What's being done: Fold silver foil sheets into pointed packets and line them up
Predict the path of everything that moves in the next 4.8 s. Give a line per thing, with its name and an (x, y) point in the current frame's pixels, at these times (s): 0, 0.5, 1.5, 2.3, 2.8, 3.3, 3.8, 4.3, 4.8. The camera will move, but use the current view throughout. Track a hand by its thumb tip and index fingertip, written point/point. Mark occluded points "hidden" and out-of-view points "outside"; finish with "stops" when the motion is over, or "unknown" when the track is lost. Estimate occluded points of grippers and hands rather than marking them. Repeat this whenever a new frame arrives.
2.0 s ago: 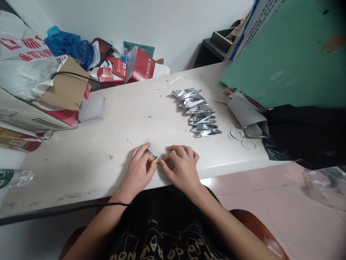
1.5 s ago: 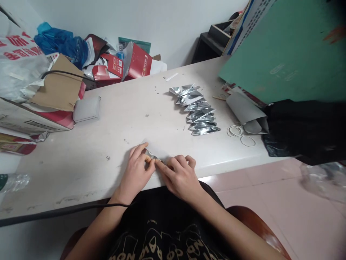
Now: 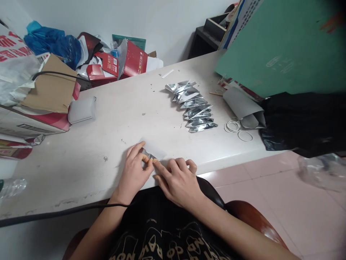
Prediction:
silver foil sheet: (151, 154) (152, 155) (148, 153) (150, 149) (150, 150) (150, 150) (150, 150) (150, 153) (151, 171)
left hand: (148, 159)/(148, 164) (147, 159)/(148, 165) (138, 171)/(155, 163) (165, 178)/(158, 156) (161, 176)/(158, 158) (160, 175)/(159, 159) (159, 176)/(158, 157) (162, 188)/(158, 161) (154, 187)/(159, 184)
right hand: (157, 174)/(154, 160) (165, 175)/(160, 161) (167, 176)/(160, 161) (159, 161)/(151, 146) (158, 150)/(150, 146) (154, 145)/(149, 146) (156, 147)/(148, 147) (157, 154)/(150, 148) (164, 176)/(148, 165)

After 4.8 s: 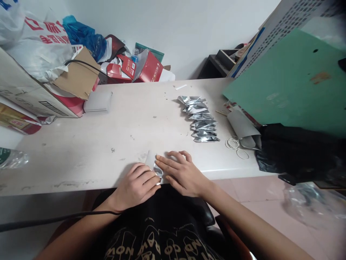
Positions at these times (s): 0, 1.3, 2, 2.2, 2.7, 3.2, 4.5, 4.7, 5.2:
silver foil sheet: (155, 168) (156, 150) stops
left hand: (157, 183)/(162, 181) (153, 163)/(158, 162) (150, 160)/(150, 161) (149, 159)/(149, 161) (149, 157)/(147, 159) (149, 155)/(146, 159) (146, 162)/(151, 157) (151, 171)/(155, 157) (151, 170)/(155, 157)
right hand: (167, 175)/(153, 162) (164, 152)/(160, 148) (161, 157)/(161, 147) (161, 158)/(160, 148) (160, 159)/(160, 149) (163, 168)/(156, 152) (160, 174)/(153, 157) stops

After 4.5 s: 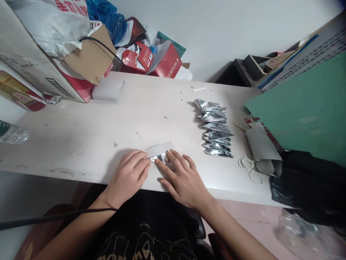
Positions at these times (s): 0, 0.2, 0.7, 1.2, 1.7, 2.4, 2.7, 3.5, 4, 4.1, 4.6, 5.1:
silver foil sheet: (159, 153) (160, 152) (160, 152) (160, 152) (160, 153) (160, 153) (159, 153) (160, 152) (160, 162) (157, 164) (155, 176) (157, 164)
left hand: (148, 164)/(155, 160) (153, 175)/(160, 161) (153, 173)/(160, 160) (153, 174)/(159, 161) (152, 174)/(158, 161) (156, 183)/(157, 162) (145, 170)/(151, 160) (161, 179)/(162, 168) (151, 164)/(160, 160) (152, 173)/(158, 165) (148, 188)/(153, 179) (146, 173)/(152, 171)
right hand: (161, 178)/(156, 159) (161, 179)/(156, 159) (161, 179)/(157, 159) (161, 178)/(156, 157) (159, 183)/(155, 160) (163, 181)/(157, 164) (162, 182)/(158, 165) (167, 184)/(162, 168) (166, 179)/(159, 167) (165, 181)/(158, 170) (164, 188)/(157, 179) (169, 175)/(165, 174)

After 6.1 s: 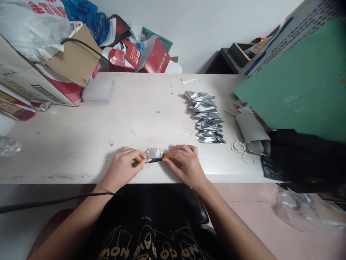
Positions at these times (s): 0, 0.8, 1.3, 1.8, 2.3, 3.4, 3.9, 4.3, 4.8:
silver foil sheet: (154, 155) (154, 155) (154, 154) (154, 154) (154, 154) (153, 155) (153, 155) (153, 155) (154, 169)
left hand: (144, 158)/(143, 162) (144, 158)/(143, 162) (145, 164)/(156, 163) (151, 174)/(158, 160) (151, 173)/(156, 160) (143, 169)/(151, 163) (142, 167)/(144, 167) (139, 166)/(143, 166) (141, 184)/(146, 183)
right hand: (164, 158)/(163, 159) (163, 156)/(161, 158) (168, 160)/(157, 160) (163, 168)/(157, 161) (159, 175)/(154, 161) (167, 169)/(159, 164) (171, 165)/(165, 167) (173, 165)/(168, 167) (170, 176)/(164, 177)

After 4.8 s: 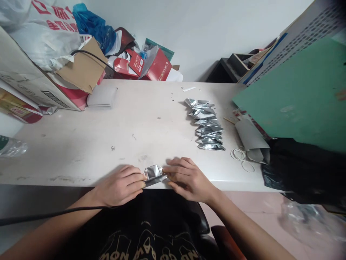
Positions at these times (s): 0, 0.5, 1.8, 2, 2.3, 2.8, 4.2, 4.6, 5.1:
silver foil sheet: (154, 174) (156, 154) (155, 152) (155, 151) (155, 151) (155, 152) (155, 160) (151, 161) (155, 169)
left hand: (141, 188)/(146, 187) (153, 169)/(158, 167) (149, 173)/(156, 169) (149, 174)/(157, 169) (150, 174)/(156, 170) (151, 174)/(156, 169) (146, 175)/(147, 175) (143, 166)/(144, 168) (149, 173)/(156, 171)
right hand: (170, 181)/(164, 182) (159, 169)/(152, 166) (159, 165)/(157, 166) (159, 164)/(157, 166) (159, 163)/(158, 166) (158, 163)/(159, 167) (169, 161)/(164, 152) (163, 169)/(154, 168) (157, 186)/(152, 181)

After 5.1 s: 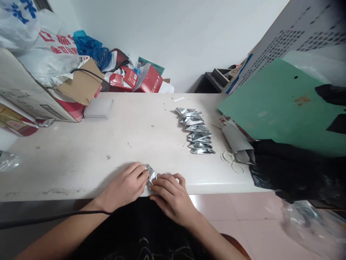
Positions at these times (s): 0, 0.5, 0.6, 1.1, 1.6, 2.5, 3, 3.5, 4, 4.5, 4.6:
silver foil sheet: (151, 176) (152, 164) (152, 165) (153, 165) (154, 165) (153, 164) (153, 163) (152, 163) (152, 164) (152, 172) (149, 176)
left hand: (145, 180)/(152, 178) (147, 172)/(150, 171) (147, 172)/(150, 172) (150, 175)/(153, 173) (150, 173)/(151, 175) (149, 173)/(150, 176) (150, 173)/(149, 177) (150, 173)/(149, 177) (148, 172)/(151, 172) (145, 181)/(148, 173) (142, 185)/(146, 176)
right hand: (153, 194)/(149, 188) (157, 175)/(154, 176) (157, 174)/(154, 176) (157, 174)/(154, 175) (163, 181)/(153, 177) (166, 187)/(151, 176) (166, 187)/(151, 178) (166, 186)/(150, 176) (166, 186)/(151, 177) (160, 189)/(156, 183) (160, 190)/(156, 185)

